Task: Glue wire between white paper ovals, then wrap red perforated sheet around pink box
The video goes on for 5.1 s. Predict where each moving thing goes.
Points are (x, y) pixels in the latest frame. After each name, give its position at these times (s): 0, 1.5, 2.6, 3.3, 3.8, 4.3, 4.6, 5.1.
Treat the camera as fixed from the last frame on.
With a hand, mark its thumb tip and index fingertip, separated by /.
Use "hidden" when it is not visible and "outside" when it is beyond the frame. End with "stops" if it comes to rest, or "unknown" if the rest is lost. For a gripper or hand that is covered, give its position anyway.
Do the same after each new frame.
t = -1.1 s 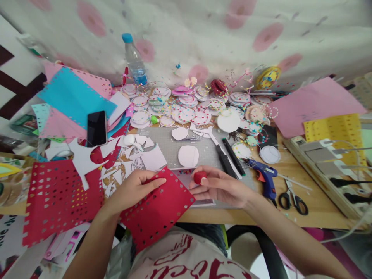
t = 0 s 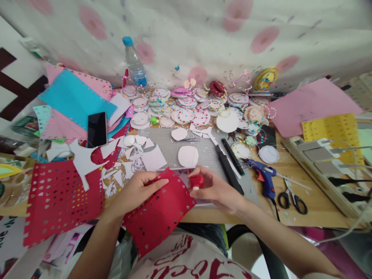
red perforated paper sheet: (159, 212) (163, 225) (167, 216) (157, 213) (167, 206) (193, 203) (190, 205) (193, 213)
small red craft punch: (196, 181) (193, 181) (200, 183) (200, 178) (203, 185) (216, 185) (227, 186) (236, 200)
left hand: (167, 180)/(158, 194) (173, 189)/(168, 197) (174, 186)/(174, 182) (162, 176)/(163, 171) (171, 172)/(173, 165) (197, 226)/(193, 179) (192, 215)/(188, 208) (154, 214)/(178, 199)
right hand: (191, 195)/(193, 180) (189, 191)/(186, 182) (197, 198)/(201, 184) (195, 186)/(196, 173) (191, 191)/(192, 190) (202, 192)/(197, 200) (205, 198)/(209, 186) (216, 200)/(223, 208)

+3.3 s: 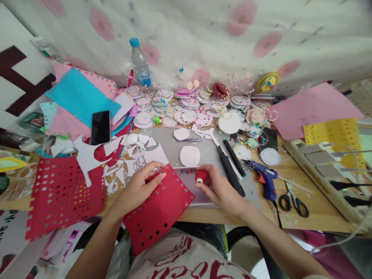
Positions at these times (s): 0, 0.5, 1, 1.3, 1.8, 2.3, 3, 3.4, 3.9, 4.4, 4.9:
red perforated paper sheet: (159, 210) (169, 203) (195, 200) (193, 202) (195, 210) (185, 215) (193, 221) (190, 221) (184, 214) (180, 216) (184, 217)
small red craft punch: (202, 177) (205, 183) (219, 183) (230, 183) (239, 198) (241, 203) (233, 192) (199, 200) (228, 194) (219, 180) (195, 193)
left hand: (165, 174)/(166, 169) (174, 170)/(176, 163) (199, 222)/(196, 176) (195, 212)/(191, 206) (157, 210)/(181, 196) (160, 202)/(169, 194) (171, 202)/(173, 203) (179, 204)/(182, 207) (164, 197)/(166, 200) (165, 193)/(165, 198) (177, 198)/(181, 201)
right hand: (197, 185)/(198, 172) (193, 189)/(194, 188) (205, 189)/(200, 197) (208, 195)/(212, 184) (218, 198)/(225, 206) (223, 206)/(230, 214) (214, 212)/(208, 199) (189, 206)/(193, 212) (211, 204)/(225, 212) (214, 188)/(214, 184) (196, 215)/(192, 195)

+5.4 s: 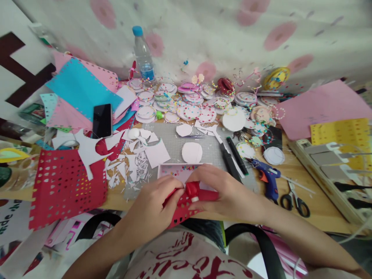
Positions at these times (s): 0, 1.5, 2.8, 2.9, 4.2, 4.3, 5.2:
red perforated paper sheet: (183, 208) (193, 204) (188, 209) (189, 209) (190, 196) (192, 196) (188, 206)
small red craft punch: (192, 190) (184, 182) (190, 172) (190, 172) (219, 190) (222, 189) (197, 187)
left hand: (178, 189)/(183, 195) (189, 194)/(185, 170) (179, 200)/(181, 196) (182, 202)/(184, 199) (180, 184)/(183, 186) (181, 184)/(185, 185) (180, 195)/(187, 198)
right hand: (191, 207)/(189, 190) (187, 189)/(184, 182) (186, 167)/(190, 176) (186, 169)/(189, 176) (226, 205)/(218, 200) (228, 204)/(220, 198) (198, 196)/(192, 190)

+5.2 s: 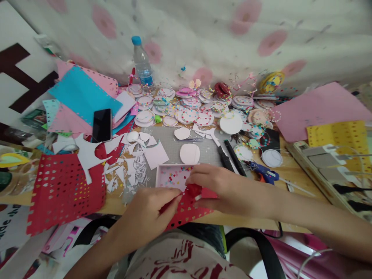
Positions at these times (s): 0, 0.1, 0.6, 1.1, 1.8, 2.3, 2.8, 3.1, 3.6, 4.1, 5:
red perforated paper sheet: (185, 210) (184, 210) (180, 208) (181, 210) (184, 201) (188, 208) (182, 205) (185, 217) (184, 224) (184, 218) (183, 214)
small red craft punch: (193, 191) (192, 191) (188, 191) (188, 194) (182, 190) (181, 191) (186, 183) (185, 178) (186, 174) (184, 175) (188, 194)
left hand: (177, 199)/(184, 201) (176, 198)/(183, 202) (173, 195)/(180, 200) (175, 195)/(179, 201) (193, 208)/(183, 187) (190, 204)/(182, 194) (176, 199)/(179, 191) (177, 201)/(175, 207) (176, 203)/(173, 213) (176, 200)/(171, 213) (175, 198)/(175, 210)
right hand: (194, 200)/(188, 194) (195, 200)/(189, 194) (191, 210)/(187, 199) (190, 209)/(190, 197) (186, 201)/(185, 190) (186, 199)/(185, 191) (184, 195)/(184, 188) (180, 183)/(181, 185) (180, 164)/(184, 177) (182, 171)/(181, 177) (189, 207)/(184, 195)

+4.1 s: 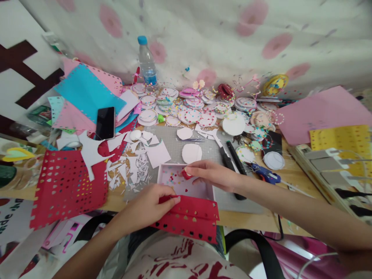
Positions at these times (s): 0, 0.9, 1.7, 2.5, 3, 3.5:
red perforated paper sheet: (186, 216) (185, 213) (182, 204) (190, 207) (190, 206) (179, 200)
small red craft punch: (187, 174) (190, 192) (191, 190) (189, 188) (186, 187) (189, 178)
left hand: (178, 198)/(173, 211) (177, 197)/(177, 208) (179, 191)/(177, 203) (194, 203)/(192, 174) (191, 198)/(189, 180) (186, 194)/(184, 171)
right hand: (185, 169)/(183, 176) (192, 206)/(187, 194) (193, 205)/(192, 196) (192, 198)/(189, 189) (191, 193)/(187, 187) (188, 189)/(186, 182)

